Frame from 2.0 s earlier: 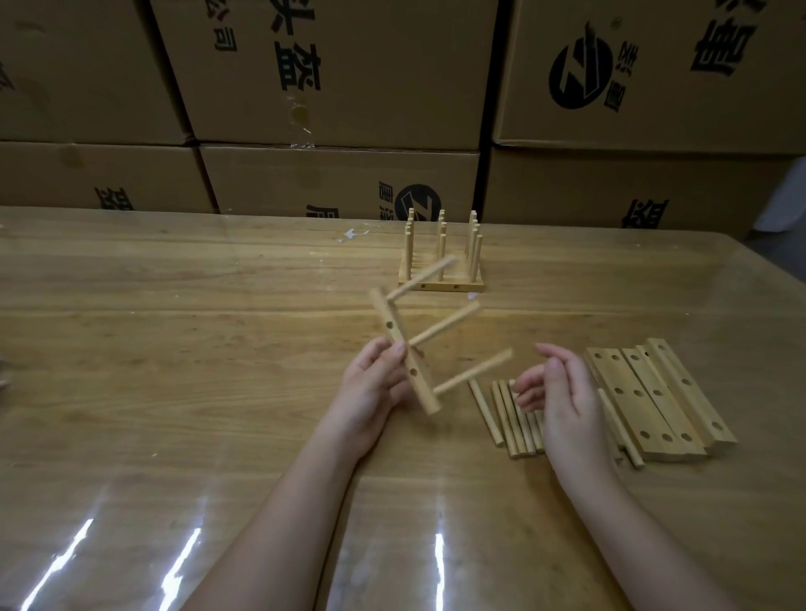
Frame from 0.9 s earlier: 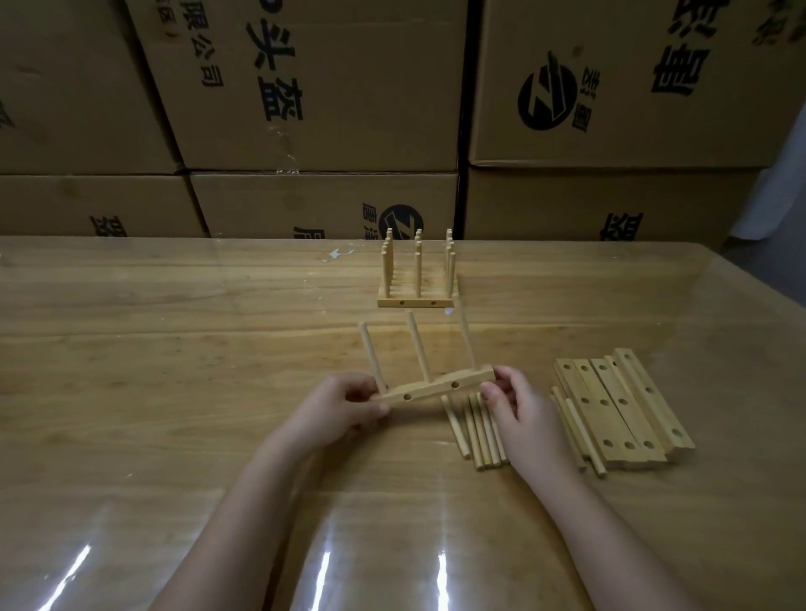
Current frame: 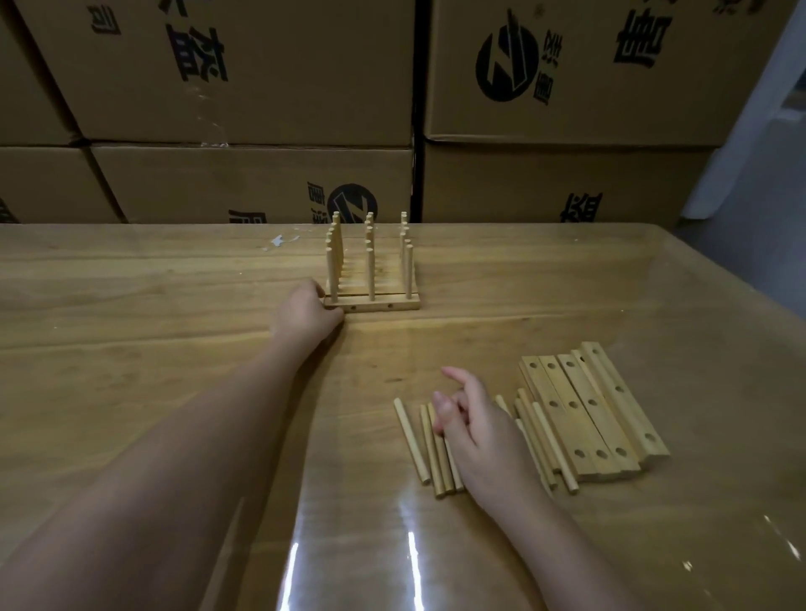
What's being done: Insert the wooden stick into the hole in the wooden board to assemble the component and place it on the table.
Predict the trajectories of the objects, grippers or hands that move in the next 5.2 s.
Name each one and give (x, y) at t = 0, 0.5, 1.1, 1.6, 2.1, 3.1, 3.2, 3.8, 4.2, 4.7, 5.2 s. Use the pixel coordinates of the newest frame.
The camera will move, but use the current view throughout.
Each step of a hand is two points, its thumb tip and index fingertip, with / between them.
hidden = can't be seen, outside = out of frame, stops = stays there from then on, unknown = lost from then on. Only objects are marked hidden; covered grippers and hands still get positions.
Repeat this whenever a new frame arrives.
wooden bar with holes: (626, 398) (626, 398) (626, 398) (626, 398) (515, 378) (305, 375) (310, 375) (321, 402) (337, 410) (354, 407) (360, 413)
wooden stick: (412, 440) (412, 440) (412, 440) (412, 440) (412, 440) (408, 436) (401, 438) (426, 405) (431, 392) (443, 388) (447, 399)
left hand: (344, 307)/(323, 296) (344, 307)/(319, 293) (367, 408)/(376, 400) (350, 418)/(356, 403) (344, 412)/(354, 405) (279, 374)/(312, 369) (238, 364)/(320, 359) (332, 401)/(336, 365) (334, 416)/(363, 387) (349, 415)/(375, 386) (361, 422)/(380, 387)
right hand: (439, 401)/(434, 361) (426, 399)/(425, 375) (485, 392)/(492, 365) (543, 398)/(574, 386) (515, 391)/(499, 372) (384, 450)/(392, 404) (380, 449)/(385, 407) (422, 416)/(418, 409) (428, 405)/(418, 393) (440, 403)/(432, 388) (444, 411)/(439, 391)

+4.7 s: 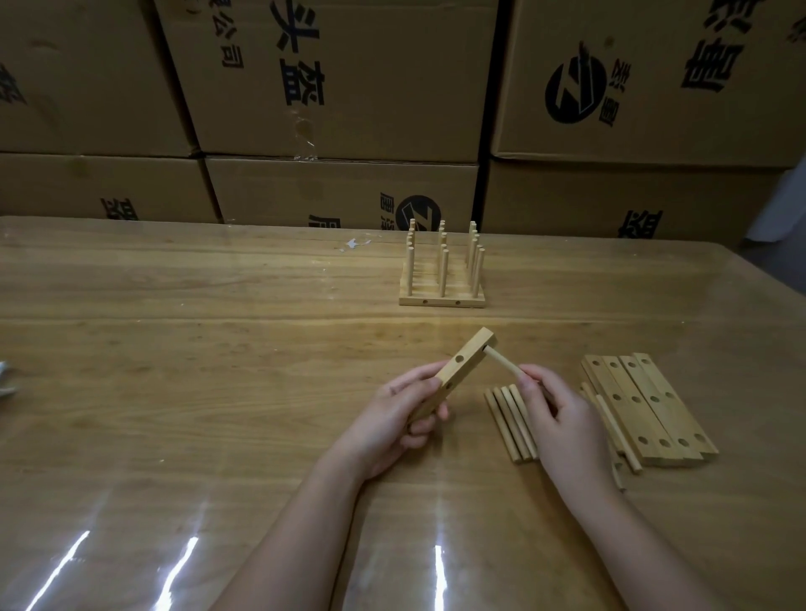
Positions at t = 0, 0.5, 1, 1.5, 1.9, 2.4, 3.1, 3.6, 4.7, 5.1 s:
wooden bar with holes: (450, 375) (455, 380) (446, 379) (425, 365) (427, 369) (433, 367) (414, 365) (441, 392) (446, 400) (418, 369)
wooden stick: (518, 372) (521, 381) (513, 380) (494, 352) (497, 357) (500, 353) (417, 286) (495, 325) (500, 339) (428, 289)
wooden stick: (502, 426) (502, 426) (502, 426) (502, 426) (502, 426) (502, 426) (490, 404) (489, 395) (496, 398) (455, 331)
left hand: (440, 385)/(461, 363) (450, 391)/(465, 365) (437, 388)/(457, 363) (420, 372)/(437, 353) (423, 376)/(440, 353) (429, 373)/(439, 351) (415, 365)/(431, 351) (450, 396)/(456, 378) (450, 413)/(455, 390) (425, 371)/(433, 360)
right hand: (518, 381)/(509, 370) (521, 389)/(516, 373) (508, 382)/(498, 371) (524, 377)/(520, 363) (524, 380)/(519, 379) (530, 372)/(522, 363) (485, 407)/(479, 392) (482, 400)/(472, 384) (488, 398)/(478, 388) (544, 371)/(540, 357)

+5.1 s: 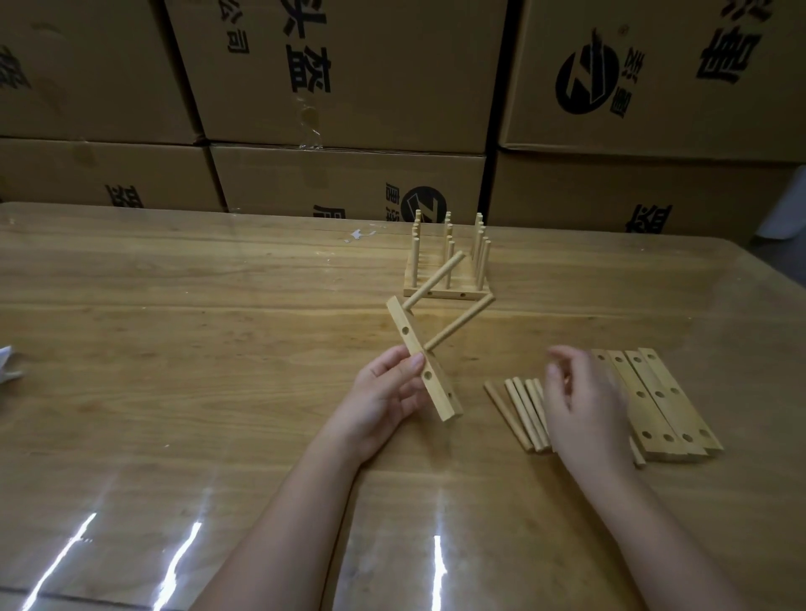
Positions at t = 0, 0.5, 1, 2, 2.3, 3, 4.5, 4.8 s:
wooden bar with holes: (423, 359) (413, 349) (412, 351) (428, 360) (428, 362) (428, 363) (432, 417) (434, 417)
wooden stick: (433, 280) (395, 271) (413, 283) (463, 294) (467, 298) (470, 301) hidden hidden
wooden stick: (460, 322) (429, 307) (451, 331) (482, 349) (483, 354) (484, 357) (432, 381) (432, 381)
wooden stick: (508, 416) (486, 416) (485, 396) (494, 401) (495, 405) (493, 408) (485, 389) (484, 390)
left hand: (429, 362)/(437, 351) (413, 352)/(423, 340) (418, 361)/(427, 333) (431, 377)/(434, 349) (431, 379)/(432, 351) (430, 379)/(439, 358) (379, 325)/(402, 357) (381, 322)/(390, 365)
right hand: (549, 364)/(545, 350) (481, 411)/(473, 389) (481, 401)/(475, 386) (486, 411)/(480, 397) (483, 415)/(478, 400) (479, 421)/(476, 406) (477, 402)/(473, 381) (496, 368)/(467, 369)

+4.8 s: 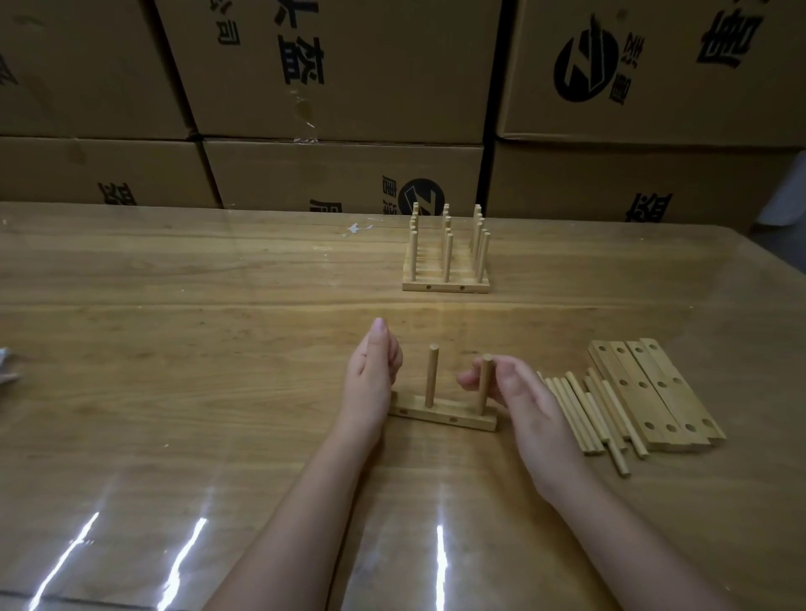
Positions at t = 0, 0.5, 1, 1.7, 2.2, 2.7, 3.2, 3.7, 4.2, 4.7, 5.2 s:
wooden bar with holes: (435, 412) (431, 412) (430, 411) (430, 407) (439, 409) (437, 411) (432, 409) (392, 367) (443, 313) (446, 293) (447, 293)
wooden stick: hidden hidden hidden hidden hidden hidden (385, 371) (344, 336) (408, 281) (413, 262) (414, 262)
wooden stick: (432, 375) (430, 378) (430, 378) (432, 376) (433, 376) (434, 377) (435, 377) (390, 336) (444, 284) (447, 264) (448, 262)
wooden stick: (485, 384) hidden hidden hidden hidden hidden (490, 386) (438, 336) (484, 286) (484, 265) (485, 264)
left hand: (379, 317)/(390, 360) (377, 327)/(385, 363) (387, 339)/(392, 369) (388, 320)/(399, 329) (440, 345)/(431, 331) (439, 342)/(435, 341) (382, 333)/(384, 309) (347, 378)/(345, 360) (409, 312)/(400, 301) (425, 294)/(402, 283) (423, 324)/(427, 314)
right hand: (497, 361)/(467, 362) (481, 348)/(480, 384) (482, 345)/(471, 387) (485, 345)/(474, 395) (486, 343)/(469, 394) (486, 341)/(470, 391) (506, 348)/(473, 360) (494, 350)/(479, 365) (451, 358)/(452, 389) (450, 355)/(453, 385) (448, 360)/(446, 386)

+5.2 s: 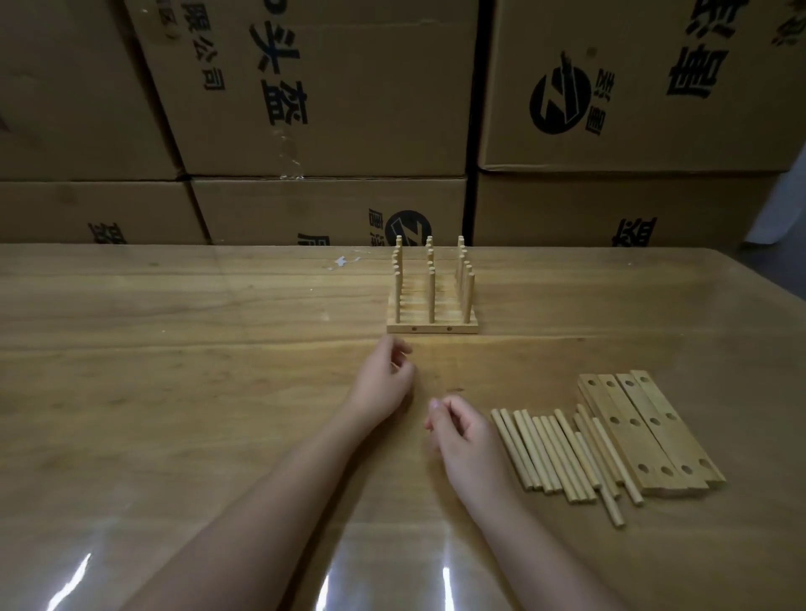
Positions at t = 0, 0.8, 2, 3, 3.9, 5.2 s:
wooden bar with holes: (679, 426) (674, 420) (401, 408) (385, 411) (417, 450) (410, 446)
wooden stick: (511, 448) (511, 448) hidden (489, 441) (512, 413) (496, 419)
left hand: (407, 362)/(411, 351) (418, 418)/(424, 413) (396, 388)/(415, 385) (384, 380)/(411, 381) (434, 415)/(454, 398) (426, 416)/(447, 394)
right hand: (428, 402)/(426, 431) (662, 422)/(672, 402) (466, 426)/(453, 414) (486, 437)/(479, 401) (493, 417)/(496, 406) (495, 422)/(474, 397)

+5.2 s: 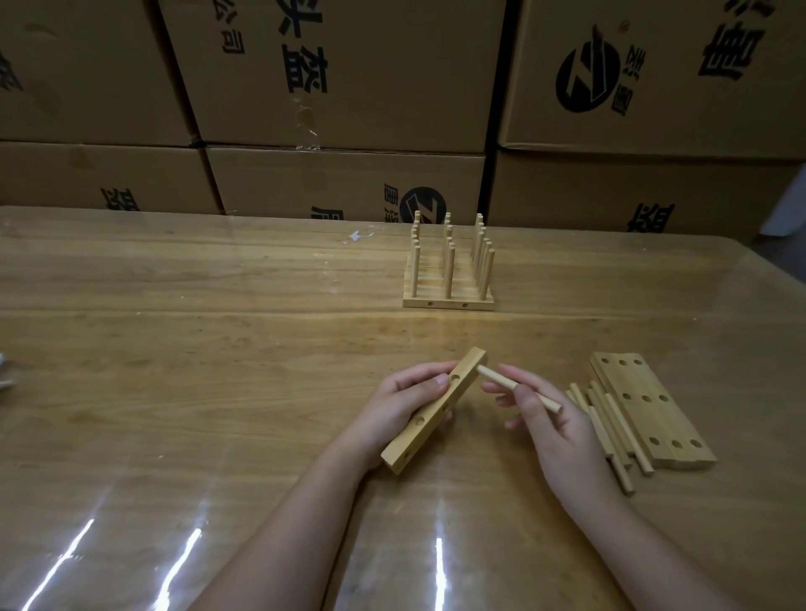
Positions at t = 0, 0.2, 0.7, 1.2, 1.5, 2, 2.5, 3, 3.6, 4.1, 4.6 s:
wooden bar with holes: (435, 409) (426, 401) (423, 398) (400, 376) (397, 373) (452, 389) (470, 404) (468, 412) (468, 412) (457, 377) (451, 371)
wooden stick: (519, 388) (508, 376) (504, 368) (447, 310) (432, 300) (450, 305) (466, 324) (480, 332) (479, 330) (427, 306) (416, 304)
wooden stick: hidden hidden hidden (539, 419) (519, 415) (543, 378) (519, 387) (519, 387) (512, 382) (472, 334) (463, 328)
left hand: (450, 383)/(469, 363) (442, 373)/(459, 358) (437, 373)/(454, 355) (408, 351)/(427, 344) (405, 349)/(424, 345) (434, 363)/(455, 362) (447, 384)/(459, 378) (452, 388)/(464, 383) (452, 389)/(467, 380) (431, 367)/(445, 360) (425, 363)/(434, 357)
right hand: (518, 391)/(497, 367) (529, 391)/(524, 360) (529, 385)/(530, 377) (536, 387)/(538, 372) (505, 410)/(508, 373) (530, 380)/(529, 370) (518, 387)/(509, 378) (511, 393)/(508, 386) (509, 397)/(503, 378) (519, 407)/(524, 381) (521, 406)/(517, 393)

